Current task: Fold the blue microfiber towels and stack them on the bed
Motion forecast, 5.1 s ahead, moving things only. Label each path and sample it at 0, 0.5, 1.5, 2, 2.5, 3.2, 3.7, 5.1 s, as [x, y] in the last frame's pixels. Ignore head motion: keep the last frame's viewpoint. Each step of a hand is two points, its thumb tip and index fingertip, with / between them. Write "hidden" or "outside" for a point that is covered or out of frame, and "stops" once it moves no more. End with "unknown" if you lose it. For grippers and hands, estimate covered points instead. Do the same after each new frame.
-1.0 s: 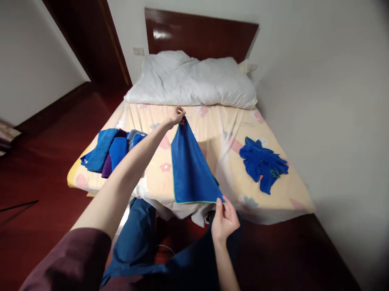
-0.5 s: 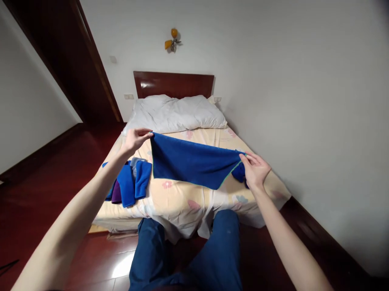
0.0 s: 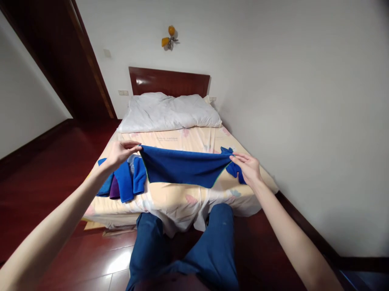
blue microfiber towel with green trim: [185, 166] [184, 198] [187, 149] [183, 174] stops
left hand: [144, 148]/[141, 145] [133, 190]/[131, 187] [154, 150]/[152, 147] [158, 189]/[156, 188] [153, 190]/[152, 191] [155, 190]/[154, 189] stops
right hand: [229, 157]/[232, 154] [238, 190]/[239, 187] [218, 154]/[221, 154] [205, 189]/[208, 190] [209, 192]/[210, 193] [202, 172]/[203, 174] [202, 162]/[201, 164] [201, 163]/[201, 161]

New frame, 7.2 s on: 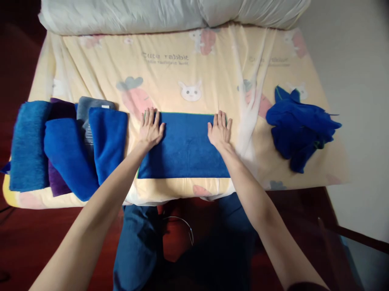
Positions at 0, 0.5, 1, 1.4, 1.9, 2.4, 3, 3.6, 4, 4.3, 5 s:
left hand: [166, 125]/[161, 111] [181, 151]/[181, 137] [160, 164]/[155, 149] [144, 205]/[140, 187] [134, 238]/[138, 225] [138, 189]/[146, 178] [137, 183]/[145, 173] [134, 184]/[140, 172] [134, 179]/[139, 173] [134, 175]/[137, 172] [136, 170]/[139, 167]
right hand: [207, 123]/[213, 112] [185, 150]/[187, 137] [215, 155]/[222, 143] [229, 184]/[231, 169] [241, 192]/[239, 181] [226, 189]/[220, 179] [232, 179]/[226, 169] [234, 178]/[228, 168] [235, 173]/[231, 171] [235, 171]/[232, 172] [234, 167]/[229, 164]

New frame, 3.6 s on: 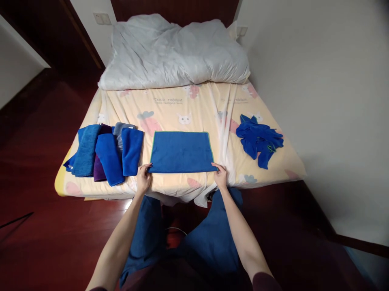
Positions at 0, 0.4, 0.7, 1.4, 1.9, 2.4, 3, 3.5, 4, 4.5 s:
left hand: [147, 174]/[152, 166] [148, 170]/[151, 167] [148, 167]/[149, 167] [149, 164]/[151, 164] [151, 166]/[149, 165] [168, 175]/[171, 165] [155, 171]/[158, 160] [152, 170]/[155, 161] [149, 170]/[152, 165] [149, 173]/[153, 166]
right hand: [216, 171]/[212, 164] [216, 167]/[214, 166] [215, 164]/[216, 168] [215, 163]/[214, 163] [216, 164]/[219, 160] [203, 174]/[198, 166] [212, 168]/[208, 160] [214, 167]/[210, 160] [217, 169]/[212, 162] [216, 170]/[213, 163]

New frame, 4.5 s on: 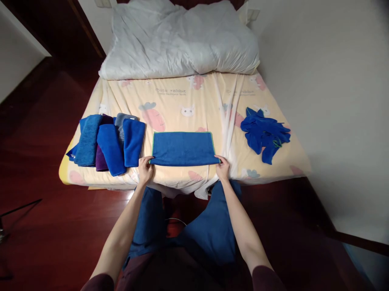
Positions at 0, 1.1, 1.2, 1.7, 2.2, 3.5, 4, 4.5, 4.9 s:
blue microfiber towel with green trim: [184, 149] [183, 150] [183, 150] [183, 151] [183, 150] [183, 150] [183, 150] [183, 152] [183, 157]
left hand: [150, 164]/[154, 158] [150, 158]/[148, 156] [150, 159]/[148, 157] [151, 160]/[149, 157] [153, 163]/[158, 157] [152, 163]/[156, 155] [151, 163]/[154, 156] [149, 160]/[151, 159] [148, 160]/[146, 157]

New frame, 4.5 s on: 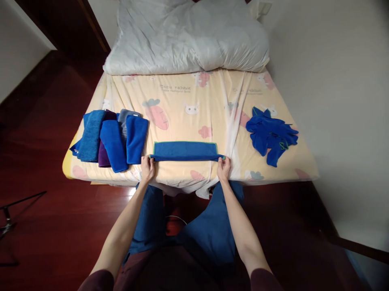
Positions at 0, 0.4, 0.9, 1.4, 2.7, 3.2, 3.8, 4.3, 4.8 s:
blue microfiber towel with green trim: [185, 151] [185, 156] [185, 156] [185, 156] [184, 161] [183, 154] stops
left hand: [151, 158]/[153, 157] [150, 157]/[148, 154] [150, 157]/[149, 155] [154, 161]/[152, 155] [148, 172]/[157, 163] [151, 154]/[150, 150] [152, 154]/[152, 150] [164, 164]/[166, 154] [164, 168]/[165, 168]
right hand: [220, 158]/[220, 158] [220, 157]/[220, 157] [220, 157]/[220, 156] [219, 159]/[222, 154] [216, 166]/[212, 160] [216, 153]/[216, 156] [214, 152]/[216, 150] [198, 163]/[194, 154] [210, 153]/[205, 147]

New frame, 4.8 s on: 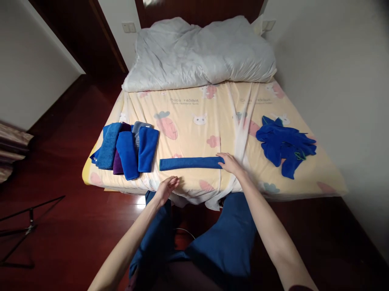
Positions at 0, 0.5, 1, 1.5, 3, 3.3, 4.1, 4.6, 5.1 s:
blue microfiber towel with green trim: [190, 163] [192, 164] [192, 162] [178, 142] [135, 150] [143, 149] [143, 153] stops
left hand: [173, 176]/[173, 176] [168, 164]/[167, 169] [168, 157]/[166, 160] [161, 132]/[160, 126] [126, 139]/[118, 125] [158, 172]/[157, 171] [175, 174]/[178, 172] [203, 173]/[201, 176] [203, 175]/[200, 177]
right hand: [219, 163]/[214, 156] [220, 167]/[214, 160] [220, 168]/[217, 164] [196, 164]/[195, 162] [151, 184]/[156, 165] [173, 188]/[177, 176] [243, 191]/[241, 186] [280, 177]/[282, 171] [298, 151]/[295, 149]

